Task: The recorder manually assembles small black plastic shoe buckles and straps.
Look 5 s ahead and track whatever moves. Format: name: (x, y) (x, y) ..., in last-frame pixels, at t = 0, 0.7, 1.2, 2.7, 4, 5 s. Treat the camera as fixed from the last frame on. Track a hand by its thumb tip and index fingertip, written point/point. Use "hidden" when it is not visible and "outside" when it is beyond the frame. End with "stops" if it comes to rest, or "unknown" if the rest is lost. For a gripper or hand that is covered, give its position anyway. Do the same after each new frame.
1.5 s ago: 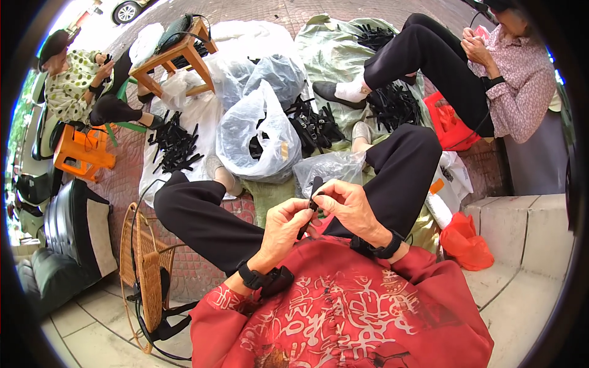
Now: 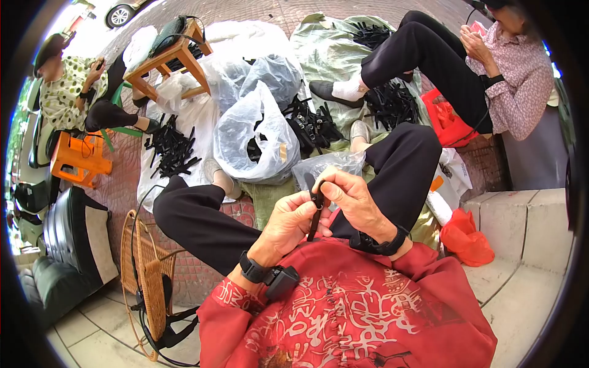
black shoe strap: (318, 204) (317, 190) (311, 187) (308, 186) (316, 189) (318, 204)
left hand: (311, 200)/(322, 200) (318, 206)/(308, 188) (314, 202)/(312, 191) (313, 196)/(312, 191) (315, 204)/(311, 193) (313, 209)/(313, 197)
right hand: (324, 186)/(318, 189) (331, 185)/(323, 190) (334, 177)/(329, 186) (324, 186)/(314, 184) (326, 198)/(323, 190) (327, 199)/(318, 196)

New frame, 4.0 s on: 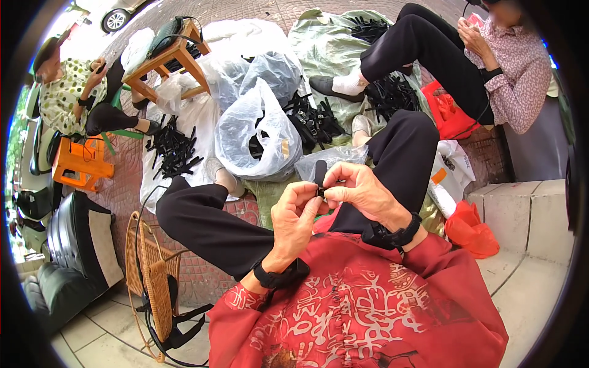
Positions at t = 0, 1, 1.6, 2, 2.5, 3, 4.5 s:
black shoe strap: (320, 184) (322, 198) (324, 204) (322, 208) (321, 213) (332, 213) (340, 252)
small metal buckle: (321, 192) (322, 198) (324, 204) (322, 207) (323, 207) (332, 213) (339, 255)
left hand: (319, 199)/(315, 187) (317, 204)/(317, 192) (322, 208)/(320, 196) (317, 210)/(317, 202) (317, 209)/(319, 203) (327, 217)/(327, 202) (329, 257)/(338, 255)
right hand: (330, 192)/(327, 185) (332, 194)/(322, 191) (332, 210)/(327, 196) (332, 205)/(321, 200) (331, 203)/(320, 202) (338, 200)/(337, 196) (352, 252)/(361, 245)

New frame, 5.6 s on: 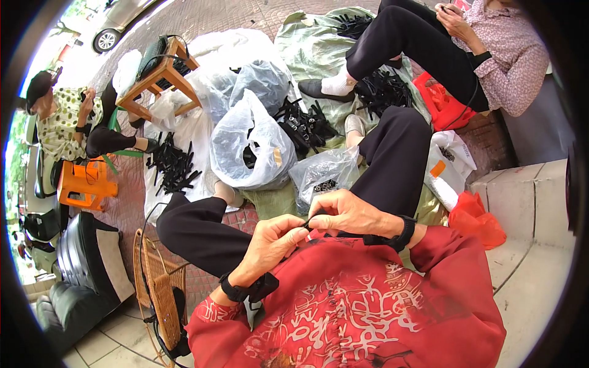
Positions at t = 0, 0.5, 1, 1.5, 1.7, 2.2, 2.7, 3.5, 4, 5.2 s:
black shoe strap: (307, 224) (308, 170) (307, 138) hidden hidden hidden hidden hidden hidden hidden
black shoe strap: hidden hidden hidden hidden hidden hidden hidden (238, 160) (238, 175) (298, 192)
left hand: (305, 231)/(309, 228) (308, 211)/(306, 210) (303, 140)/(304, 145) (306, 138)/(306, 143) (265, 137)/(268, 144) (257, 171)/(257, 169) (244, 164)/(244, 167) (236, 157)/(238, 153) (231, 179)/(232, 177) (298, 194)/(296, 174)
right hand: (312, 223)/(315, 225) (312, 204)/(317, 204) (336, 185)/(332, 185) (326, 195)/(325, 195) (334, 198)/(336, 202) (332, 191)/(329, 192) (329, 210)/(324, 193) (329, 184)/(328, 185) (322, 166)/(318, 166) (319, 157)/(314, 153)

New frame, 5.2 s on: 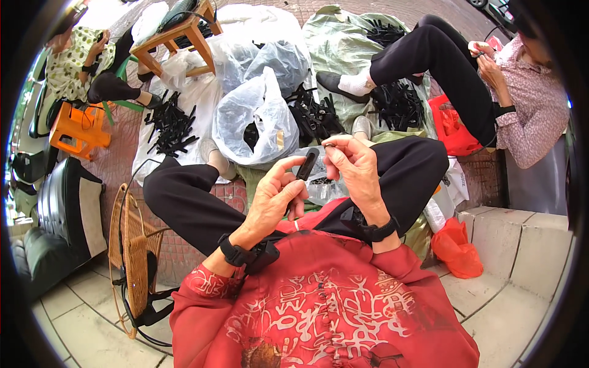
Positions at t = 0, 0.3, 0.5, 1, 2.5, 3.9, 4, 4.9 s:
black shoe strap: (301, 179) (296, 183) (293, 184) (290, 186) (294, 193) (287, 199) (291, 198) (268, 190)
small metal buckle: (327, 147) (321, 153) (318, 158) (307, 165) (317, 169) hidden hidden hidden
left hand: (301, 182)/(302, 161) (298, 181)/(304, 174) (296, 180)/(300, 180) (293, 177)/(298, 177) (292, 194)/(300, 185) (286, 201)/(293, 199) (287, 200)/(294, 198) (264, 189)/(272, 187)
right hand: (331, 149)/(326, 145) (329, 156)/(321, 146) (324, 160)/(317, 148) (317, 167)/(311, 159) (324, 171)/(318, 162) (313, 198)/(306, 184) (314, 199)/(308, 185) (388, 272)/(387, 272)

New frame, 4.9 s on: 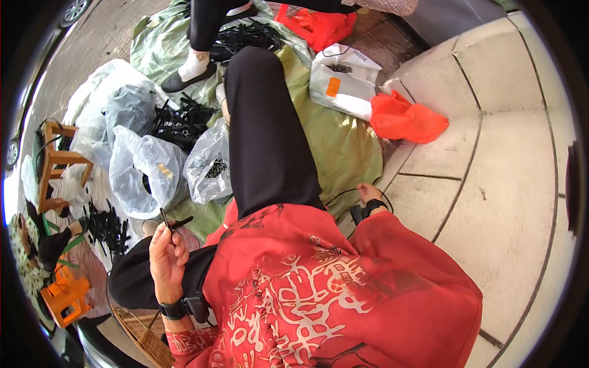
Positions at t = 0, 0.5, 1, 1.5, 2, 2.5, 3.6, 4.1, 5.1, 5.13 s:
black shoe strap: (169, 227) (167, 224) (142, 217) (115, 216) (127, 211) (146, 224) (159, 238) (166, 238) (182, 236) (182, 236)
small metal buckle: hidden hidden hidden hidden hidden hidden (230, 164) (177, 194) (173, 220) (174, 220)
left hand: (165, 230)/(170, 222) (165, 228)/(169, 223) (139, 216)/(144, 209) (112, 218)/(115, 210) (124, 208)/(127, 205) (145, 224)/(148, 219) (162, 241)/(159, 236) (167, 242)/(164, 232) (175, 224)/(176, 218) (176, 225)/(176, 218)
right hand: (363, 186)/(362, 187) (376, 140)/(373, 139) (228, 163)/(227, 168) (247, 165)/(242, 155) (240, 169)/(242, 164) (236, 178)/(235, 169) (235, 164)/(240, 165) (176, 189)/(170, 190) (180, 216)/(172, 216) (180, 216)/(172, 215)

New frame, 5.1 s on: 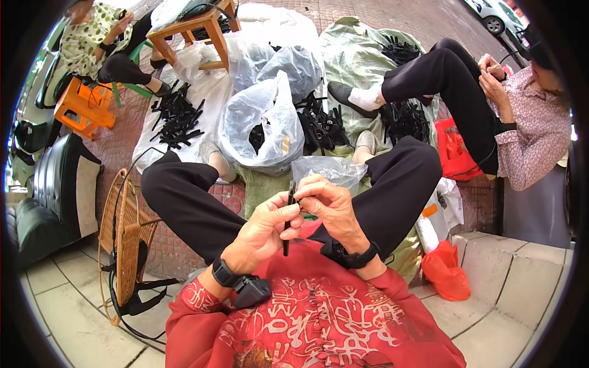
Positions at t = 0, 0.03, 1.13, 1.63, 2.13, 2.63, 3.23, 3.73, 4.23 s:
black shoe strap: (289, 216) (289, 216) (280, 214) (278, 220) (274, 212) (277, 220) (276, 219) (275, 227) (281, 230)
small metal buckle: (296, 200) (296, 200) (298, 202) (289, 205) (292, 210) (290, 210) (293, 214) (304, 197) (306, 201)
left hand: (295, 204)/(297, 199) (295, 205)/(297, 199) (289, 207)/(289, 201) (284, 205)/(287, 203) (286, 212)/(283, 203) (281, 209)/(285, 208) (289, 214)/(286, 207) (279, 216)/(285, 209) (283, 227)/(290, 223)
right hand: (304, 203)/(300, 196) (303, 203)/(300, 196) (304, 209)/(300, 197) (302, 210)/(298, 201) (299, 218)/(295, 201) (303, 215)/(297, 208) (303, 220)/(297, 206) (308, 205)/(304, 193) (311, 205)/(304, 195)

